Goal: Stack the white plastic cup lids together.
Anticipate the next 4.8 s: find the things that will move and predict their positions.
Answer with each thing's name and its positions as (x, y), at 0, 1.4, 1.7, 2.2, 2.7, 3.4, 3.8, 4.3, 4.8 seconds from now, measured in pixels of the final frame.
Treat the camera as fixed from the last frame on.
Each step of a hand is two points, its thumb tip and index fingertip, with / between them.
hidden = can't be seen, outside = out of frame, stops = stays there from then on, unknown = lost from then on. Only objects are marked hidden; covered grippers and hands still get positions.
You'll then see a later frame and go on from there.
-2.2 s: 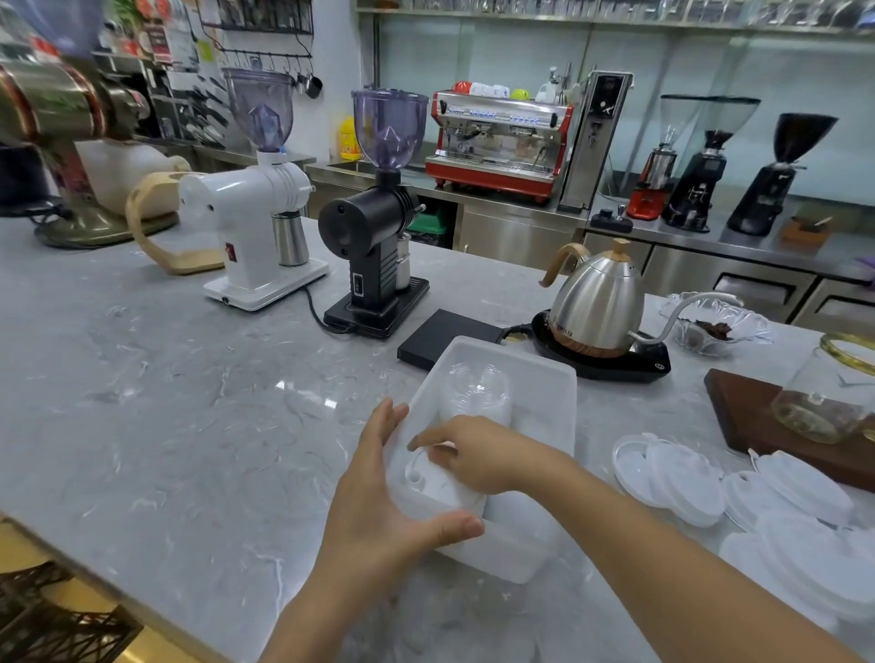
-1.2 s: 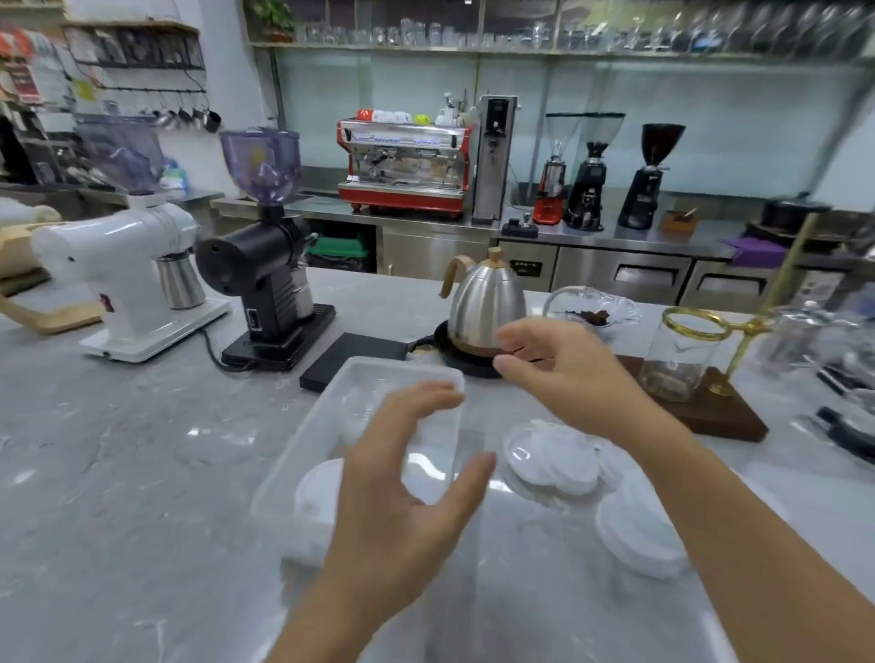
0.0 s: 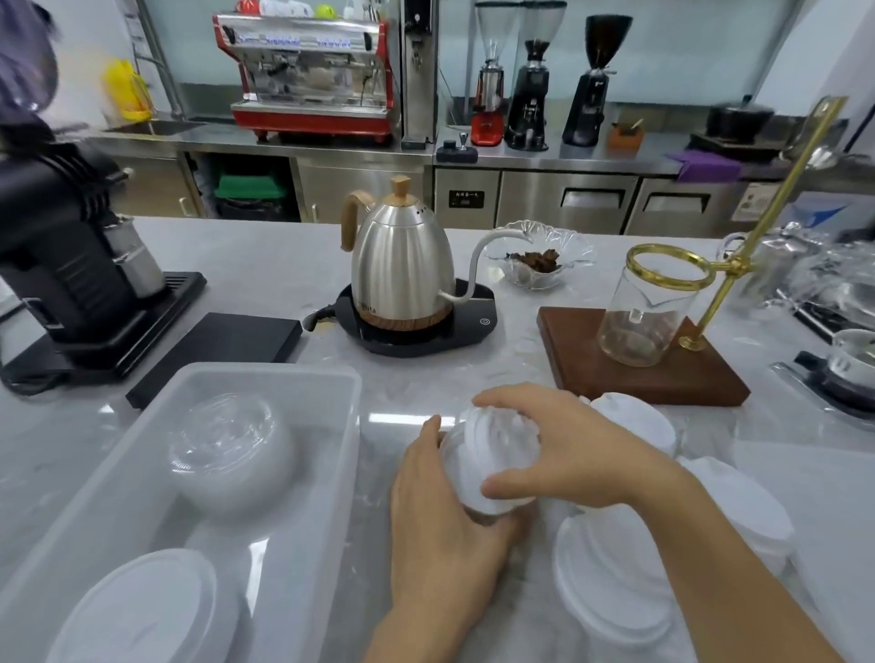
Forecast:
nested stack of white cup lids: (492, 458) (485, 447) (480, 446) (476, 452) (476, 466) (471, 460) (466, 461) (457, 463) (444, 463)
white plastic cup lid: (632, 541) (632, 541) (632, 541) (632, 541) (632, 541) (556, 454) (502, 444) (489, 460) hidden
left hand: (535, 506)/(443, 407) (537, 499)/(487, 389) (520, 460)/(483, 386) (488, 462)/(483, 399) (443, 422)/(486, 408) (446, 416)/(477, 394) (466, 417)/(489, 385) (459, 418)/(483, 382) (427, 416)/(491, 400)
right hand: (480, 486)/(467, 392) (515, 522)/(465, 399) (508, 543)/(457, 386) (568, 422)/(552, 339) (646, 557)/(635, 432) (556, 525)/(521, 390) (478, 494)/(477, 372) (460, 462)/(457, 385) (422, 437)/(429, 382)

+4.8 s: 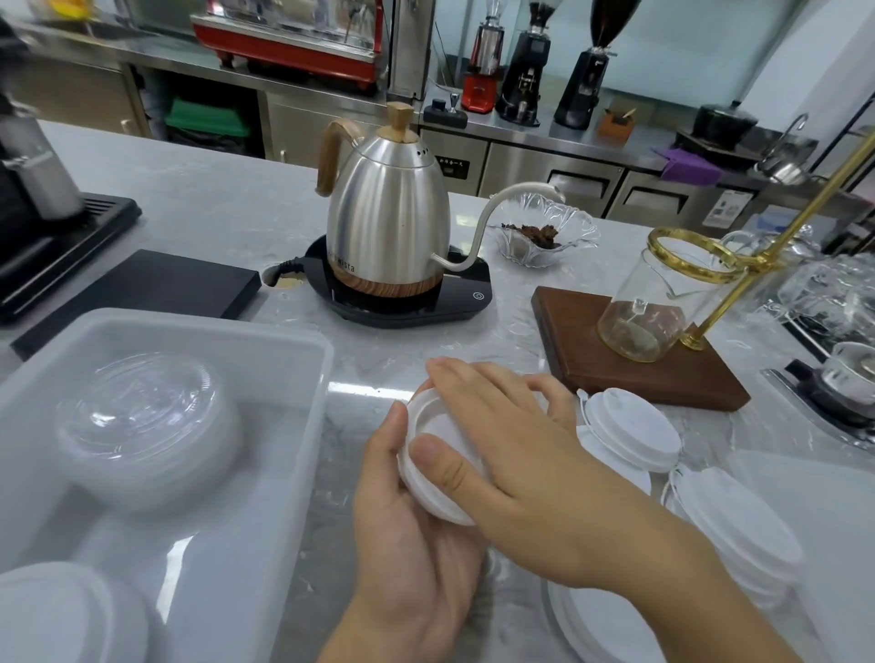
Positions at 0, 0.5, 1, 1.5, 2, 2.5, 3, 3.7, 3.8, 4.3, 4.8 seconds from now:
nested stack of white cup lids: (437, 465) (431, 463) (450, 461) (457, 462) (456, 461) (456, 462) (466, 492) (491, 489) (500, 500) (500, 492) (457, 458)
white plastic cup lid: (633, 428) (633, 428) (633, 428) (633, 428) (628, 416) (638, 365) (492, 441) (496, 484) (504, 496) (504, 488) hidden
white plastic cup lid: (615, 465) (615, 465) (615, 465) (615, 465) (615, 465) (615, 465) (615, 465) (615, 465) (615, 465) (615, 465) (590, 470)
left hand: (420, 405)/(496, 390) (420, 398)/(485, 380) (408, 396)/(472, 383) (409, 404)/(463, 385) (411, 402)/(465, 387) (413, 399)/(467, 386) (416, 393)/(503, 387) (454, 409)/(545, 429) (462, 415)/(550, 435) (466, 413)/(540, 426) (419, 398)/(489, 401)
right hand: (418, 435)/(422, 361) (404, 456)/(409, 352) (452, 440)/(426, 354) (578, 445)/(615, 357) (585, 446)/(609, 367) (609, 425)/(593, 296) (526, 519)/(488, 363) (460, 413)/(447, 364) (447, 415)/(434, 371) (473, 436)/(448, 393) (567, 518)/(548, 398)

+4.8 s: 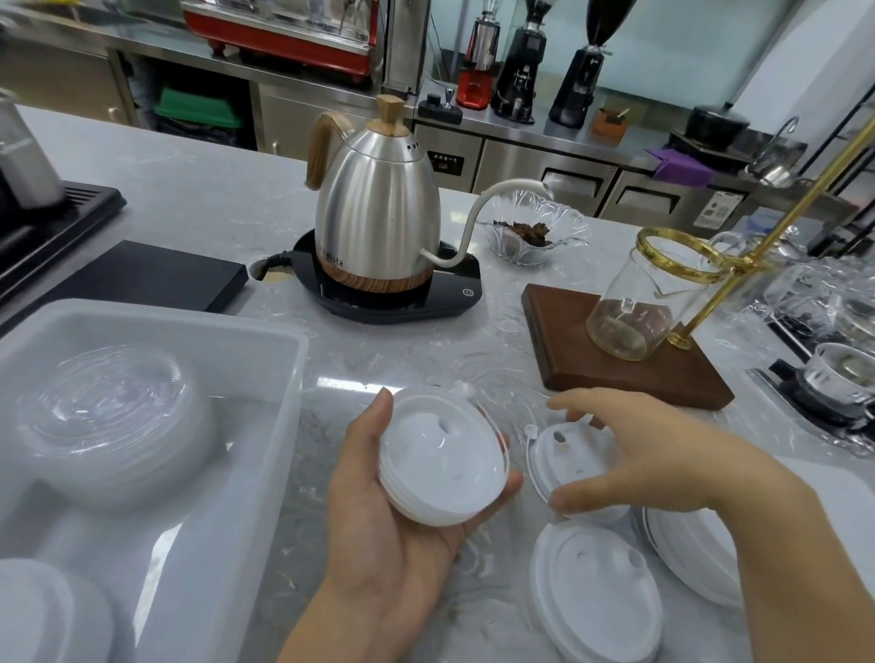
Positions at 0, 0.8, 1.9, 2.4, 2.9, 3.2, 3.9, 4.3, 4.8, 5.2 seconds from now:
nested stack of white cup lids: (442, 455) (450, 471) (464, 467) (470, 471) (466, 470) (433, 455) (439, 449) (442, 450) (446, 455) (464, 465)
white plastic cup lid: (574, 468) (525, 389) (472, 456) (475, 467) hidden hidden hidden hidden hidden hidden
white plastic cup lid: (596, 591) (596, 591) (596, 591) (596, 591) (596, 591) (596, 591) (580, 576) (583, 457) (456, 439) (471, 456)
left hand: (404, 395)/(475, 398) (417, 402)/(489, 403) (407, 391)/(496, 397) (408, 392)/(493, 397) (433, 404)/(505, 409) (386, 387)/(454, 397) (395, 388)/(457, 394) (401, 390)/(458, 396) (399, 388)/(479, 393) (410, 395)/(489, 411)
right hand: (551, 515)/(535, 396) (563, 432)/(547, 297) (498, 548)/(455, 340) unknown

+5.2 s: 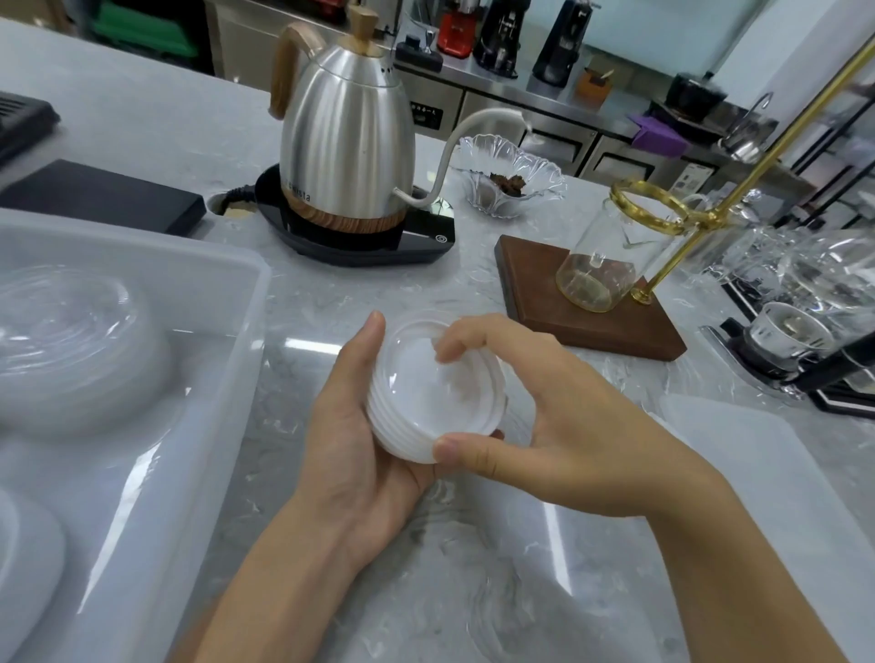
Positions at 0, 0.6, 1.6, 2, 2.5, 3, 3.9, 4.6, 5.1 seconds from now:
nested stack of white cup lids: (433, 391) (444, 397) (438, 397) (428, 400) (439, 407) (442, 409) (461, 424) (470, 433) (468, 448)
white plastic cup lid: (650, 480) (650, 480) (650, 480) (650, 480) (634, 463) (639, 399) (522, 451) (527, 470) hidden
left hand: (381, 323)/(460, 342) (403, 317)/(469, 338) (415, 314)/(477, 334) (427, 341)/(455, 337) (452, 351)/(451, 350) (461, 361)/(457, 349) (502, 381)/(500, 364) (488, 375)/(485, 350) (512, 407)/(497, 349)
right hand: (434, 444)/(437, 365) (448, 454)/(442, 302) (404, 463)/(439, 312) (415, 476)/(436, 315) (588, 472)/(625, 405) (590, 385)/(636, 346) (484, 421)/(543, 331) (484, 456)/(519, 360) (512, 493)/(507, 378)

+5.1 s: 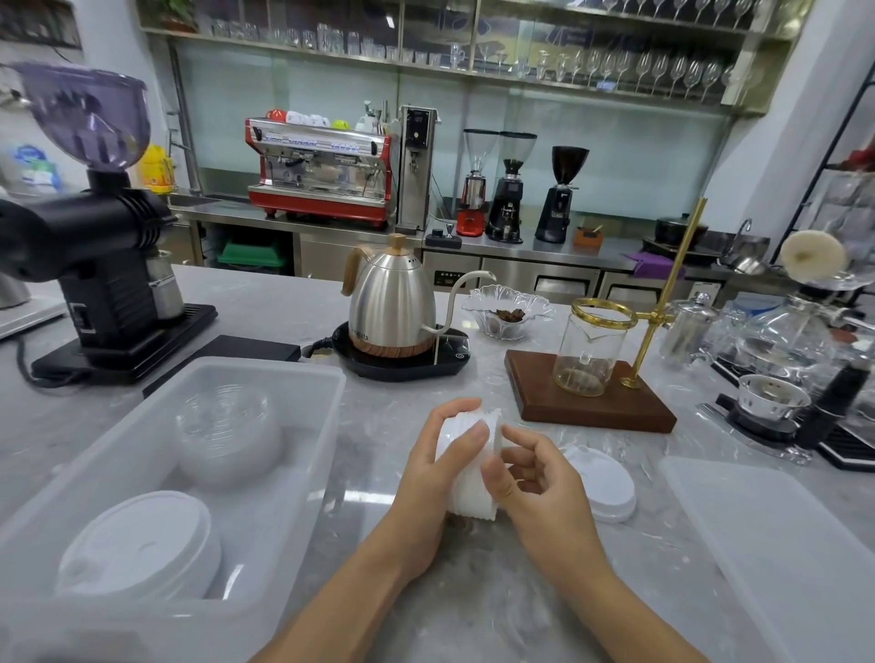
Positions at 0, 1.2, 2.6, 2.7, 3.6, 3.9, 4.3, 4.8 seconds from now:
nested stack of white cup lids: (470, 465) (461, 455) (513, 469) (517, 470) (503, 473) (511, 474) (524, 458) (515, 457)
white plastic cup lid: (600, 484) (600, 484) (544, 465) (547, 466) hidden hidden hidden hidden
left hand: (490, 427)/(487, 406) (506, 455)/(470, 409) (522, 477)/(501, 413) (528, 483)/(503, 415) (505, 478)/(499, 419) (507, 469)/(500, 422) (512, 443)/(503, 441) (499, 444)/(483, 433)
right hand: (488, 467)/(496, 425) (531, 454)/(579, 396) (553, 437)/(551, 445) (550, 441)/(549, 442) (541, 437)/(509, 418) (549, 437)/(514, 421) (563, 432)/(545, 413) (557, 433)/(539, 411)

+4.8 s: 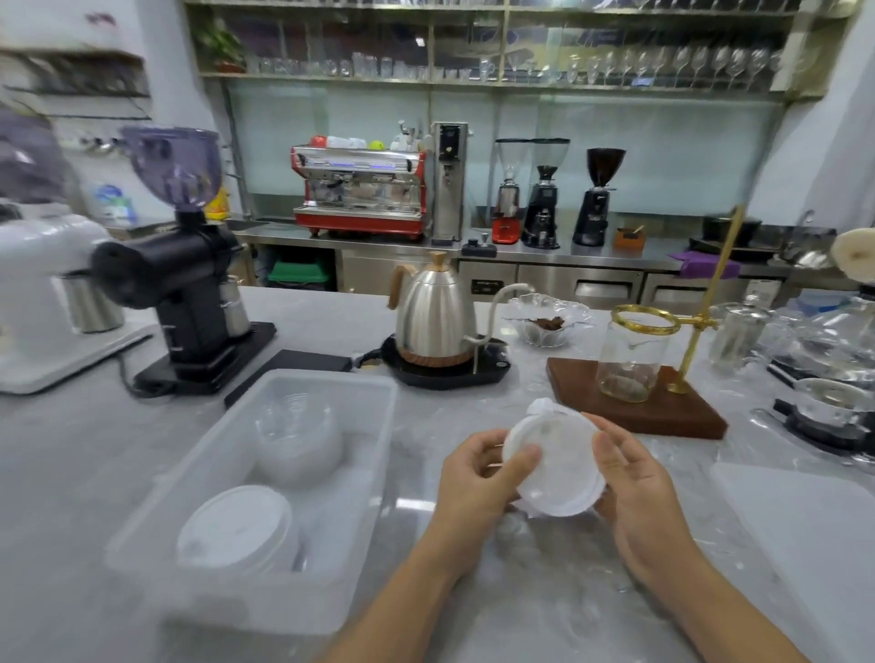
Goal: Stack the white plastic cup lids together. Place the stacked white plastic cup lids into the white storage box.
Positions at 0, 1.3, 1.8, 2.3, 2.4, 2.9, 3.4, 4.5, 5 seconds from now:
short stack of white cup lids: (238, 533) (238, 533) (238, 533) (238, 533) (238, 533) (238, 533) (257, 522) (279, 535) (269, 533)
nested stack of white cup lids: (555, 461) (349, 358) (265, 388) (274, 404) (273, 403) (292, 442) (302, 481) (336, 503) (324, 496)
left hand: (540, 448)/(523, 438) (331, 273)/(371, 358) (252, 372)/(269, 374) (260, 388)/(258, 392) (253, 387)/(254, 392) (216, 438)/(243, 438) (260, 546)/(260, 492) (319, 527)/(332, 459) (314, 521)/(318, 436)
right hand: (595, 438)/(578, 417) (370, 390)/(379, 305) (280, 424)/(248, 337) (224, 451)/(248, 364) (223, 451)/(246, 360) (274, 488)/(285, 413) (299, 521)/(304, 440) (333, 467)/(329, 465) (328, 474)/(352, 462)

